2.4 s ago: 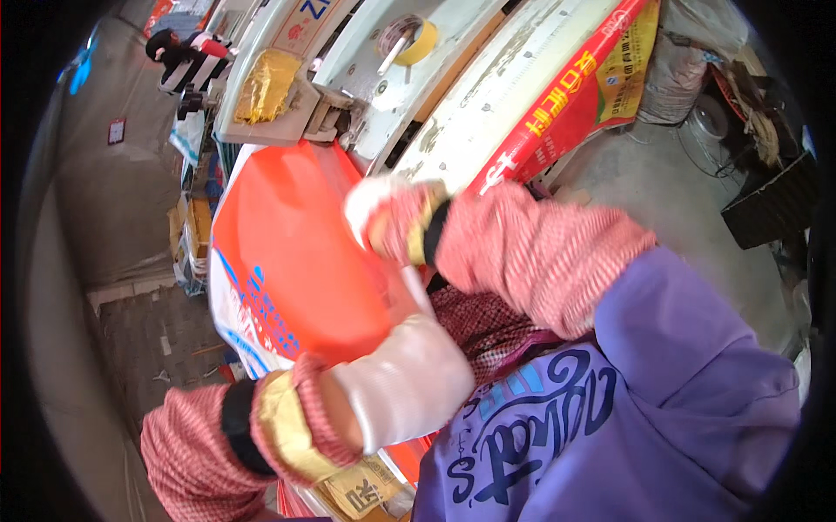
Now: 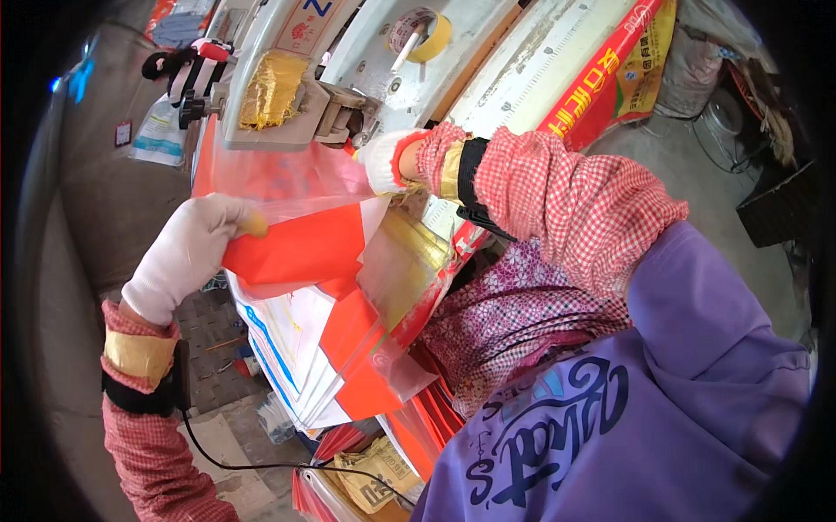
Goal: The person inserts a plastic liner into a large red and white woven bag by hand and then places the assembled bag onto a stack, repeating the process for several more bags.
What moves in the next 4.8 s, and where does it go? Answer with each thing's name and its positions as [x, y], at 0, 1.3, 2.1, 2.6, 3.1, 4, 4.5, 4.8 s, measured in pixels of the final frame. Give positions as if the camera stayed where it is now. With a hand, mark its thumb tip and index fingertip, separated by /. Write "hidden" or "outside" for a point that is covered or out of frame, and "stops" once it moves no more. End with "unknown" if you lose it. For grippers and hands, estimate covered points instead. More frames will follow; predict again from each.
red and white woven bag: [290, 235] [285, 263] [267, 238] [268, 266] [233, 244] [222, 328] [304, 370] [321, 408]
clear plastic liner: [298, 180] [316, 181] [314, 183] [344, 215] [294, 152] hidden hidden hidden
left hand: [236, 222]/[263, 208] [443, 355]/[430, 348] [440, 324]/[431, 312] [444, 341]/[435, 338] [332, 177]/[333, 176] [264, 338]/[257, 329] [296, 411]/[295, 401] [360, 461]/[374, 441]
right hand: [380, 192]/[374, 175] [357, 219]/[359, 216] [381, 170]/[371, 174] [384, 175]/[409, 183] [350, 201]/[347, 177] [275, 211]/[256, 176] [392, 457]/[364, 449] [305, 335]/[283, 314]

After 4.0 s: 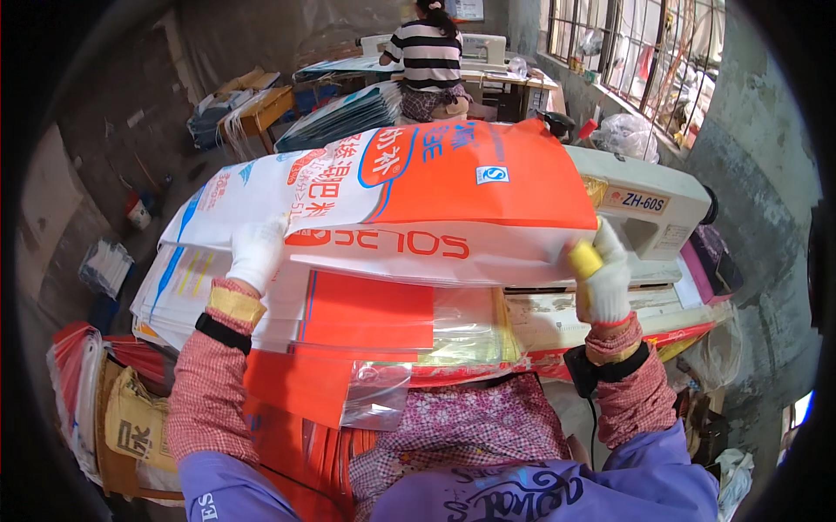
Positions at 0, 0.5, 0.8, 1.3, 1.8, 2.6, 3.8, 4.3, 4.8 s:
red and white woven bag: [385, 196] [300, 305] [306, 357] [318, 378] [219, 413] [264, 449] [305, 468] stops
red and white woven bag: [313, 311] [313, 311] [313, 311] [313, 311] [313, 311] [313, 311] [313, 311] [359, 248] [344, 287]
clear plastic liner: [464, 320] [464, 320] [464, 320] [464, 320] [464, 320] [464, 320] [455, 278] [457, 278] [422, 269]
left hand: [277, 232]/[280, 218] [178, 304]/[187, 297] [221, 431]/[246, 426] [294, 485]/[301, 471] [182, 497]/[179, 480] outside [446, 269]/[436, 263] [430, 317]/[429, 310] [367, 237]/[362, 245]
right hand: [566, 242]/[568, 214] [394, 470]/[353, 443] [413, 298]/[401, 260] [482, 344]/[467, 320] [327, 317]/[327, 316] [320, 405]/[326, 394] [389, 433]/[388, 430] [457, 283]/[464, 292] [470, 299]/[476, 300]

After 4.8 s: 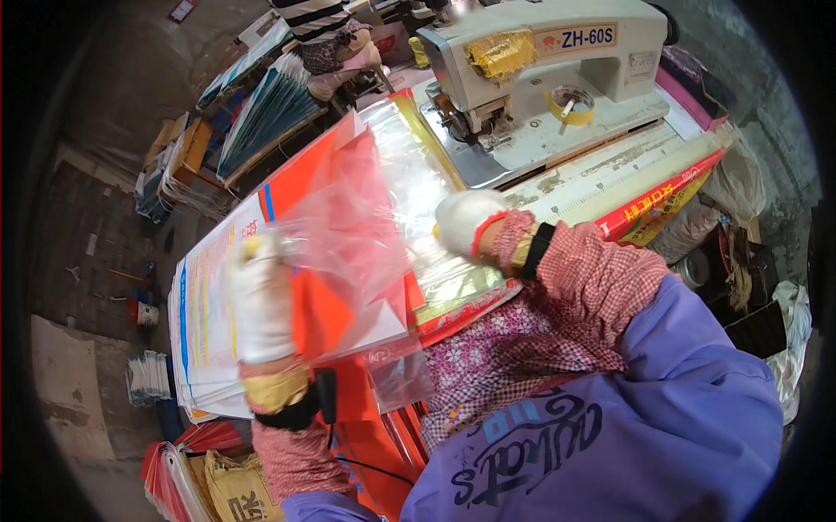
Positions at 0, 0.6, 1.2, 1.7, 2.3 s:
red and white woven bag: [300, 294] [290, 298] [317, 364] [281, 281] [314, 295]
clear plastic liner: [359, 235] [405, 248] [406, 289] [346, 222] [421, 227]
left hand: [292, 234]/[294, 244] [424, 437]/[420, 432] [381, 201]/[386, 199] [297, 17]/[284, 15] [335, 21]/[317, 24]
right hand: [443, 228]/[451, 223] [353, 172]/[354, 175] [317, 265]/[316, 251] [346, 363]/[345, 357] [495, 225]/[517, 175]

